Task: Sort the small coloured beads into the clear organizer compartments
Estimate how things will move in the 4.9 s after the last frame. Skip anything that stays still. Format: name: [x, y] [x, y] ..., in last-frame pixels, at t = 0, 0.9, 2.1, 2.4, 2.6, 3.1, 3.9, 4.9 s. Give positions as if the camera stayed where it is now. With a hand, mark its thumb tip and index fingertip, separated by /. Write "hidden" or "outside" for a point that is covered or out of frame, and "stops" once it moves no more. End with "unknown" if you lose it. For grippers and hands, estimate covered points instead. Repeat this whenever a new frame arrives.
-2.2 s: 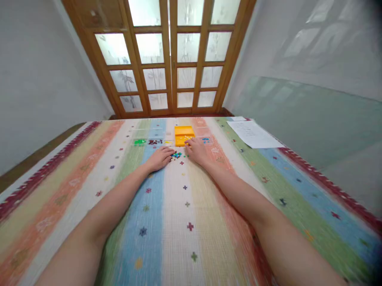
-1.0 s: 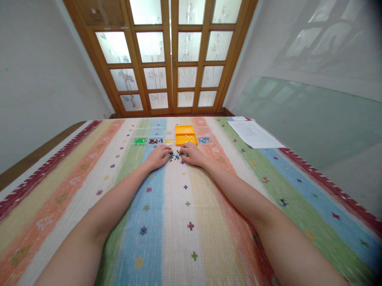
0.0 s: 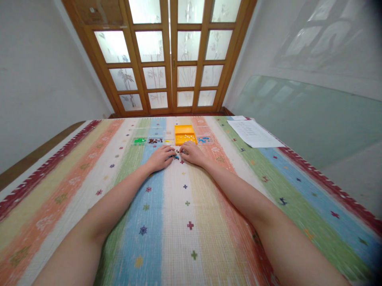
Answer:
small white bead: [180, 151] [191, 138] hidden hidden hidden hidden hidden hidden
left hand: [173, 158]/[178, 157] [176, 159]/[181, 158] [172, 154]/[177, 152] [150, 140]/[154, 137] [139, 139]/[143, 136] [154, 143]/[157, 140] [181, 160]/[185, 153] [183, 164]/[186, 158]
right hand: [182, 154]/[181, 153] [194, 141]/[191, 138] [192, 143]/[188, 141] stops

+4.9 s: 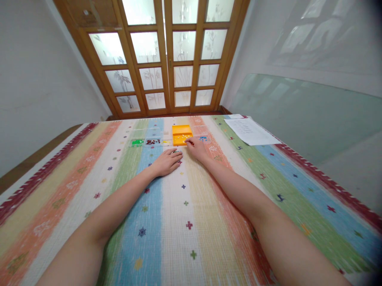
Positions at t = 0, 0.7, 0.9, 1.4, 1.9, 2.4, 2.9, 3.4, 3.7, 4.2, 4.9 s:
small blue bead: hidden [180, 150] [181, 150] [195, 136] [199, 135] hidden hidden hidden hidden hidden hidden
small blue bead: hidden hidden hidden hidden hidden hidden hidden hidden hidden [178, 151] [191, 139]
left hand: [181, 164]/[184, 158] [179, 162]/[182, 158] [178, 162]/[182, 159] [178, 163]/[182, 159] [178, 162]/[182, 158] [164, 148]/[168, 145] [131, 138]/[135, 136] [141, 139]/[146, 138] [159, 147]/[163, 146] [175, 158]/[179, 156] [174, 158]/[178, 156]
right hand: [189, 143]/[185, 143] [183, 151]/[180, 152] [183, 151]/[182, 152] [195, 138]/[194, 139] [201, 136]/[200, 137] [198, 138]/[196, 139] [197, 138]/[195, 139] [195, 139]/[193, 140] [185, 148]/[181, 148] [179, 152]/[178, 153] [192, 140]/[191, 141]

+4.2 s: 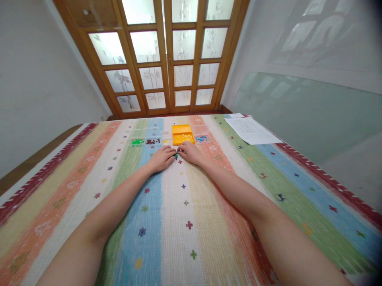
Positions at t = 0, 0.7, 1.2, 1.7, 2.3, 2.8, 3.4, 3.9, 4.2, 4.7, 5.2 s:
small blue bead: [178, 151] [191, 139] [197, 135] hidden hidden hidden hidden hidden hidden hidden hidden
left hand: [175, 158]/[179, 155] [174, 158]/[178, 156] [157, 144]/[161, 142] [136, 140]/[141, 139] [170, 153]/[174, 151] [174, 156]/[177, 154] [163, 147]/[167, 144] [172, 153]/[176, 150] [177, 158]/[181, 156] stops
right hand: [179, 152]/[178, 152] [193, 140]/[191, 140] [199, 137]/[197, 137] [189, 144]/[186, 145] stops

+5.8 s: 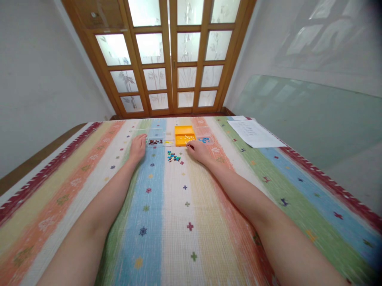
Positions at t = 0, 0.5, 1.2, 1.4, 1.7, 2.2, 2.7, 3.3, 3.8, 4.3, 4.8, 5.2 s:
left hand: [145, 138]/[149, 137] [143, 139]/[145, 138] [177, 160]/[182, 158] [180, 162]/[183, 162] [182, 165]/[187, 163] [181, 164]/[187, 163] [159, 146]/[163, 143] [140, 140]/[142, 137] [168, 154]/[171, 154] [169, 157]/[174, 158] stops

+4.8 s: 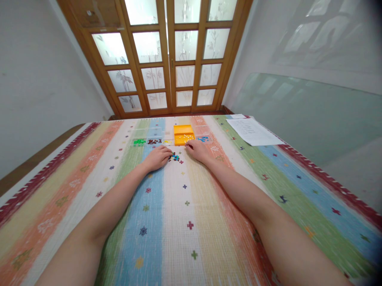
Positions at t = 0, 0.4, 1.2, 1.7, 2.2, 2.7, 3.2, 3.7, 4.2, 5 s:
left hand: [169, 158]/[176, 157] [169, 158]/[175, 157] [142, 142]/[146, 139] [138, 141]/[141, 139] [160, 149]/[164, 147] [169, 156]/[175, 154] [171, 158]/[177, 154] [172, 158]/[177, 155] [173, 159]/[179, 156] [170, 153]/[175, 151]
right hand: [188, 146]/[186, 148] [188, 146]/[186, 148] [187, 146]/[186, 148] [187, 146]/[186, 148] [187, 146]/[186, 149] [187, 147]/[185, 149] [178, 155]/[175, 154] [179, 155]/[177, 155] [179, 153]/[179, 155] [182, 156]/[178, 157]

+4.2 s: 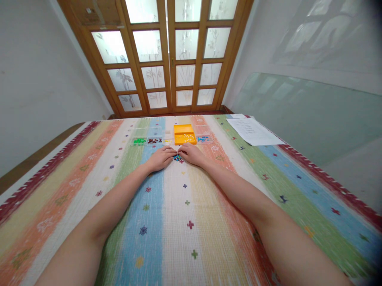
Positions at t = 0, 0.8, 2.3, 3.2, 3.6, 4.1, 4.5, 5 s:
left hand: [173, 158]/[179, 156] [170, 153]/[175, 151] [154, 142]/[158, 140] [182, 160]/[185, 155] [169, 149]/[173, 145] [157, 143]/[160, 140] [157, 144]/[160, 141] [172, 157]/[174, 157]
right hand: [179, 153]/[179, 154] [182, 155]/[178, 156] [184, 151]/[183, 152] [186, 147]/[185, 148] [184, 150]/[182, 152] [183, 152]/[181, 154] stops

